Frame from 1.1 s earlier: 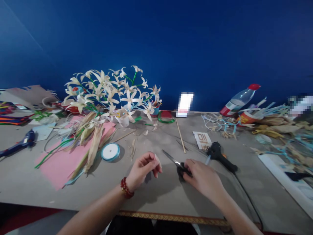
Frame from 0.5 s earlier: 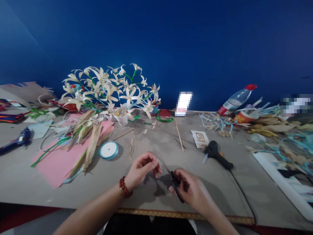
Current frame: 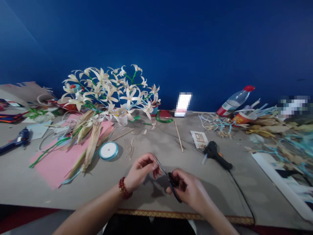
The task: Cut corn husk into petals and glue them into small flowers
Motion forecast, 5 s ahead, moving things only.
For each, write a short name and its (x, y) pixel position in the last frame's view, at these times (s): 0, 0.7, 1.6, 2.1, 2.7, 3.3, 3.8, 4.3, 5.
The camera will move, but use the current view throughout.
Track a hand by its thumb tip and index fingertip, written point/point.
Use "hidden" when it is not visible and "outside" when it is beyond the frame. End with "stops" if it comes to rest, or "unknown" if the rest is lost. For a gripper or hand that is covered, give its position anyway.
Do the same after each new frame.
black-handled scissors: (168, 176) (168, 176) (176, 165) (166, 159) stops
wooden stick: (179, 134) (179, 134) (179, 134) (179, 134) (192, 136) (153, 149) (151, 154) (160, 156) (151, 156)
small corn husk petal: (156, 162) (156, 161) (159, 165) (158, 164) (163, 164) (160, 159) (163, 157) (158, 164) (160, 159)
right hand: (167, 187)/(175, 185) (167, 186)/(176, 185) (185, 172)/(183, 168) (171, 153)/(170, 154) (190, 133)/(191, 137) (162, 157)/(163, 167) (161, 159)/(163, 170) (171, 166)/(173, 182) (160, 161)/(164, 175)

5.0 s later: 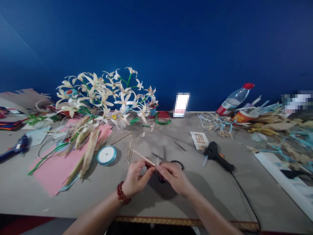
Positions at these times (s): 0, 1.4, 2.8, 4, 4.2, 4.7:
wooden stick: (148, 161) (152, 165) (211, 210) (183, 136) stops
small corn husk petal: (158, 163) (160, 169) (156, 160) (155, 161) (156, 159) (154, 162)
left hand: (155, 168)/(156, 170) (156, 172)/(157, 174) (153, 164)/(152, 168) (153, 164)/(151, 169) (152, 161)/(154, 160) (150, 163)/(152, 166)
right hand: (158, 166)/(163, 180) (158, 170)/(168, 188) (180, 185)/(186, 206) (159, 161)/(157, 162) (162, 159)/(160, 161) (157, 162)/(157, 165)

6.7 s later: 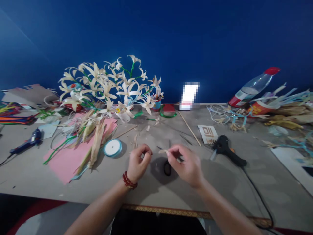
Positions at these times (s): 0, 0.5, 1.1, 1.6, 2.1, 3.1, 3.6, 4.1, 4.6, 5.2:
small corn husk petal: (163, 151) (163, 153) (158, 155) (167, 147) (168, 147) (168, 148) (158, 156) stops
left hand: (150, 153)/(152, 158) (152, 154)/(154, 162) (155, 157)/(157, 161) (153, 158)/(156, 162) (153, 158)/(156, 163) (152, 157)/(155, 162) (154, 158)/(156, 163) (154, 158)/(156, 163) (154, 159)/(156, 164) (152, 158)/(154, 163)
right hand: (168, 152)/(168, 155) (166, 153)/(166, 156) (161, 157)/(160, 156) (169, 151)/(167, 150) (170, 150)/(168, 152) (169, 152)/(169, 154) (161, 156)/(162, 158) (161, 156)/(161, 158) (161, 158)/(161, 158) (173, 150)/(172, 153)

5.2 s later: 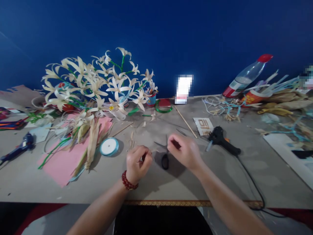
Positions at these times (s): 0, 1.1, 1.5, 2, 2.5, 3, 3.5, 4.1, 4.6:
small corn husk petal: (154, 152) (158, 151) (157, 152) (155, 151) (156, 149) (155, 151) (155, 152) (154, 150) (165, 147)
left hand: (148, 154)/(151, 159) (155, 153)/(155, 155) (154, 151)/(154, 154) (151, 154)/(153, 155) (147, 151)/(150, 151) (150, 152)/(151, 155) (151, 153)/(153, 157) (151, 152)/(152, 156) (149, 153)/(150, 157)
right hand: (168, 144)/(168, 148) (160, 148)/(159, 145) (161, 150)/(158, 152) (158, 151)/(157, 154) (162, 149)/(162, 151) (160, 151)/(159, 153) (159, 153)/(159, 156) (159, 152)/(158, 153) (167, 144)/(166, 146)

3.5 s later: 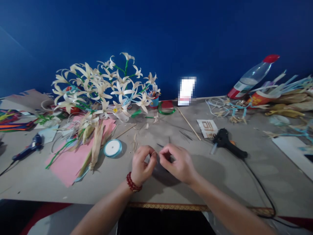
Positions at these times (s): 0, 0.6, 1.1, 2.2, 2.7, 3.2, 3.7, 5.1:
small corn husk petal: (158, 154) (157, 152) (168, 149) hidden hidden hidden hidden hidden
left hand: (154, 155)/(156, 159) (154, 154)/(155, 158) (152, 155)/(153, 159) (150, 124)/(152, 122) (144, 129)/(148, 129) (146, 135)/(146, 132) (147, 124)/(149, 126) (133, 144)/(133, 146)
right hand: (162, 155)/(162, 158) (162, 154)/(161, 155) (170, 146)/(169, 148) (166, 150)/(166, 154) (166, 147)/(167, 152) (169, 143)/(168, 147) (171, 140)/(171, 145) (161, 148)/(164, 153)

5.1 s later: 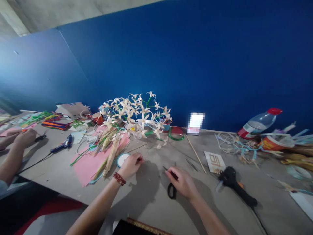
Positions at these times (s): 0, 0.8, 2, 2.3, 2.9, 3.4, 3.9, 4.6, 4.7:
long dried corn husk: (112, 156) (112, 156) (111, 153) (116, 149) (104, 153) (96, 154) (101, 156) stops
pointed pale corn husk piece: hidden hidden hidden hidden hidden (121, 156) (156, 173) (158, 172) (158, 171)
left hand: (143, 161)/(142, 163) (159, 179)/(156, 181) (109, 162)/(109, 161) (112, 159)/(111, 161) (118, 150)/(119, 150) (119, 157)/(121, 160) (157, 184)/(154, 187) (157, 185)/(155, 191) (157, 186)/(156, 191)
right hand: (166, 172)/(168, 177) (160, 174)/(162, 176) (167, 185)/(169, 189) (166, 186)/(167, 191) (160, 189)/(161, 195) (162, 187)/(164, 193) stops

